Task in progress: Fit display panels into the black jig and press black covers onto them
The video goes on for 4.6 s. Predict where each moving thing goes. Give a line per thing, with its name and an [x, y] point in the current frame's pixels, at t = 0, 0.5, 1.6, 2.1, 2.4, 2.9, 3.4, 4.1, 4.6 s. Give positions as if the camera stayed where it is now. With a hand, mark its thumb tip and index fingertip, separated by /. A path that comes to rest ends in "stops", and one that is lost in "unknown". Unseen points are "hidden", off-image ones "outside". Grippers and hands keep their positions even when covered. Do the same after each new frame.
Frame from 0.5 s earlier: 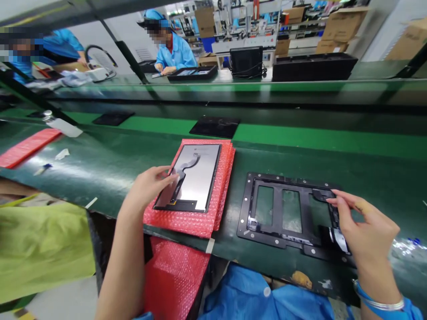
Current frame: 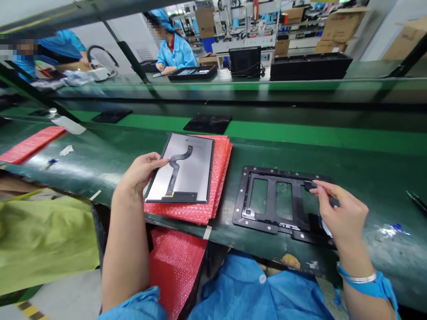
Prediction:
display panel with ribbon cable: [182, 168] [245, 179] [292, 199] [289, 198] [289, 199] [287, 198] stops
left hand: [176, 160]/[160, 164] [232, 177]/[228, 164] [254, 199]/[248, 174] [255, 198]/[250, 176] [255, 198]/[252, 177] [256, 200]/[259, 185] [256, 201]/[258, 186] [284, 214]/[292, 198] [331, 248]/[332, 229]
right hand: [321, 187]/[313, 183] [261, 214]/[246, 207] [327, 185]/[332, 183] [323, 186]/[331, 186] [323, 185]/[331, 185] [318, 185]/[329, 184] [317, 185]/[327, 184] [327, 175]/[342, 187] [316, 179]/[336, 183]

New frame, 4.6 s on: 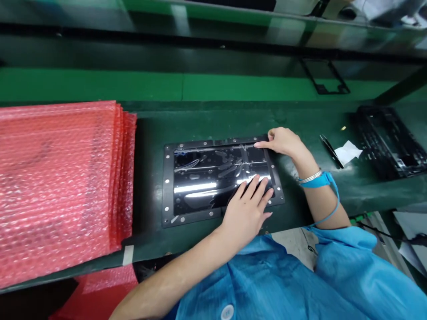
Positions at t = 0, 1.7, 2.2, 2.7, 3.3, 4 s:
display panel with ribbon cable: [222, 178] [189, 200] [173, 186] [203, 138] [148, 34] [148, 34]
thin black plastic frame: [325, 76] [325, 76] [325, 76] [325, 76] [325, 76] [233, 96]
left hand: [270, 212]/[270, 193] [133, 152]/[164, 162] [126, 151]/[158, 158] [176, 159]/[187, 157] [141, 142]/[158, 140] [132, 175]/[118, 154]

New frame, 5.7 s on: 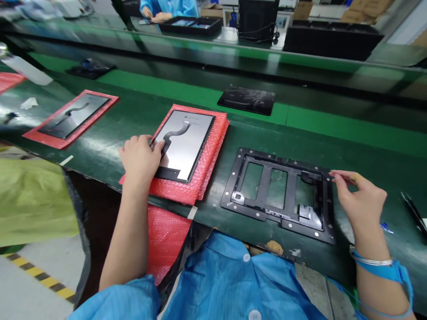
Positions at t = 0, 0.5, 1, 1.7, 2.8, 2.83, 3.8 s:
display panel with ribbon cable: [180, 145] [170, 129] [230, 160] [294, 193] [293, 192] [293, 192] [276, 186]
left hand: [163, 143]/[156, 141] [156, 150]/[136, 137] [248, 169]/[247, 139] [243, 185]/[242, 161] [243, 186]/[250, 174] [243, 186]/[250, 174] [309, 244]/[319, 220]
right hand: [337, 178]/[331, 176] [321, 191]/[321, 176] unknown

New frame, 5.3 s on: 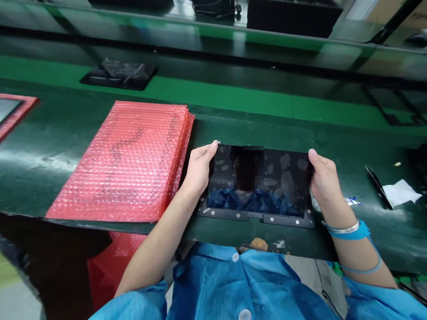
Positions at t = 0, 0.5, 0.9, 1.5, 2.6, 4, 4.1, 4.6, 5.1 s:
display panel with ribbon cable: [259, 180] [247, 157] [278, 128] [261, 119] [183, 90] stops
display panel with ribbon cable: hidden hidden hidden hidden hidden [131, 160] [131, 160] [138, 159] [139, 156]
thin black plastic frame: [395, 106] [395, 106] [395, 106] [395, 106] [344, 96] [251, 190] [253, 193] stops
red bubble wrap sheet: [127, 162] [127, 162] [127, 162] [127, 162] [127, 162] [47, 247] [67, 256] [109, 265] [109, 265]
left hand: [220, 141]/[218, 157] [187, 130]/[189, 156] [228, 149]/[223, 157] [228, 146]/[226, 145] unknown
right hand: [309, 150]/[305, 167] [290, 172]/[291, 179] [312, 154]/[309, 161] [305, 132]/[300, 139] [326, 111]/[329, 105] [287, 202]/[275, 192] [289, 188]/[278, 182] [307, 167]/[301, 163] [312, 165]/[306, 162]

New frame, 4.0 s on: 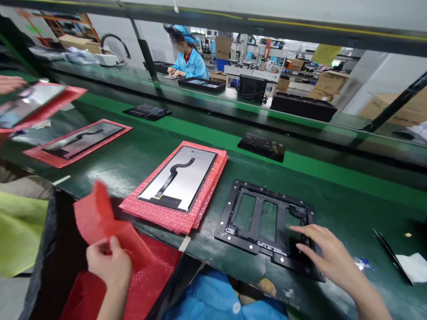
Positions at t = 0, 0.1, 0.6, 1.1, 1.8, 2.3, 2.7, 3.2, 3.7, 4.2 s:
display panel with ribbon cable: [179, 178] [179, 178] [183, 178] [185, 176] [257, 200] [292, 212] [286, 228] [288, 227] [286, 227] [285, 224]
red bubble wrap sheet: [110, 227] [112, 241] [138, 258] stops
left hand: [117, 235]/[110, 244] [134, 239]/[128, 246] [173, 172]/[165, 173] [173, 167]/[163, 173] [247, 198]/[247, 183] [231, 197]/[232, 187] [242, 215]/[240, 191] [242, 216]/[243, 193] [241, 215]/[247, 203] [243, 217]/[246, 203]
right hand: [300, 241]/[289, 231] [302, 227]/[292, 221] [318, 211]/[313, 209] [322, 212]/[318, 210] [267, 228]/[255, 216] [319, 208]/[323, 208] [304, 216]/[312, 213] [303, 214]/[313, 214] [302, 214]/[312, 215] [300, 212]/[309, 213]

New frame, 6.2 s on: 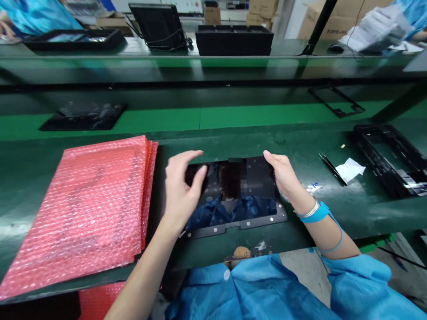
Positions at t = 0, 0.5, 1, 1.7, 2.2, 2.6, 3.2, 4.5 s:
display panel with ribbon cable: [230, 192] [212, 172] [209, 167] [217, 145] [210, 121] [219, 100] stops
thin black plastic frame: [336, 101] [336, 101] [336, 101] [336, 101] [336, 101] [336, 101] [285, 91] [214, 209]
red bubble wrap sheet: [83, 210] [83, 210] [83, 210] [83, 210] [83, 210] [83, 210] [83, 210] [64, 230]
left hand: [204, 168]/[201, 157] [156, 164]/[162, 169] [155, 164]/[164, 168] [204, 180]/[204, 179] [177, 171]/[172, 157] [176, 172]/[177, 162] [184, 168]/[185, 164] [61, 234]/[56, 244]
right hand: [264, 151]/[269, 168] [259, 154]/[257, 167] [256, 159]/[254, 172] [269, 149]/[270, 157] [250, 121]/[255, 132] [264, 107]/[268, 107] [285, 118]/[290, 110] [267, 214]/[251, 203]

